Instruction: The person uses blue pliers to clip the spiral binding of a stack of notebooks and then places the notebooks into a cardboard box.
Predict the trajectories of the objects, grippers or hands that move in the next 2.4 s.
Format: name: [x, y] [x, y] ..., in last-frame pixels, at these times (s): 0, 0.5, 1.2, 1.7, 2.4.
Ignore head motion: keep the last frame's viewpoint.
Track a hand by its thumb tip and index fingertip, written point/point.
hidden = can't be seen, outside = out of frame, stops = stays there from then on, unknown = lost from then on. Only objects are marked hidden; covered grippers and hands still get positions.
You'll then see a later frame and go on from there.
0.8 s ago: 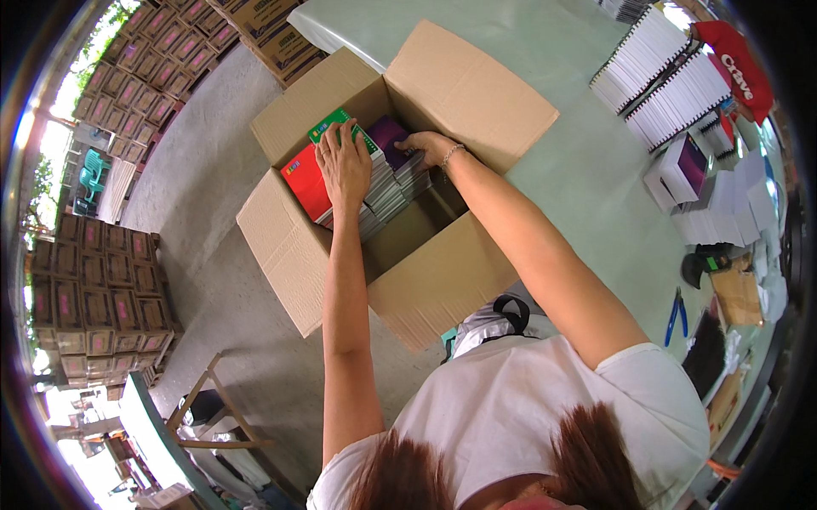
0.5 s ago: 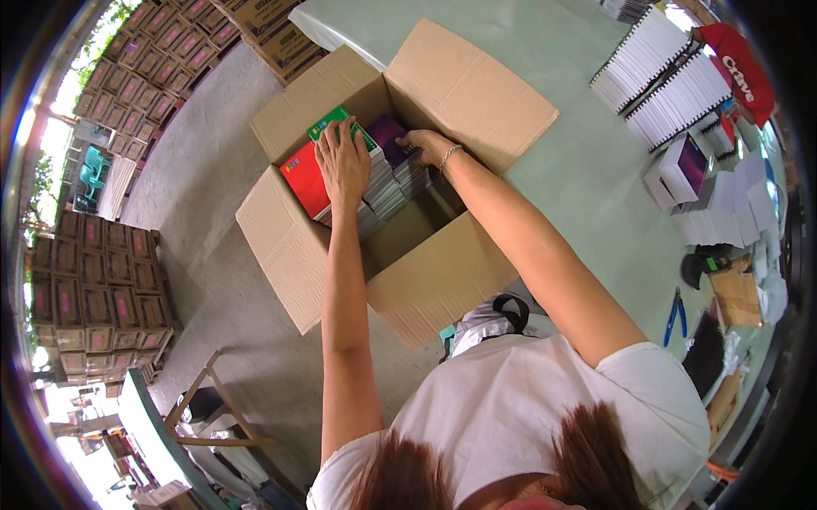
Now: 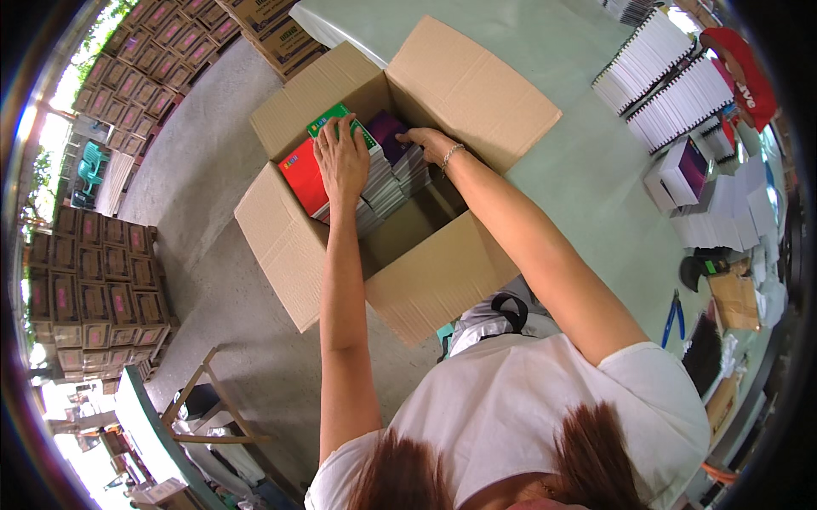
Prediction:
stack of purple notebooks: [396, 143] [395, 141] [388, 146] [403, 133] [429, 103]
right hand: [393, 134]/[410, 139] [392, 137]/[400, 143] [386, 141]/[393, 147] [401, 147]/[407, 132] [474, 113]/[454, 114]

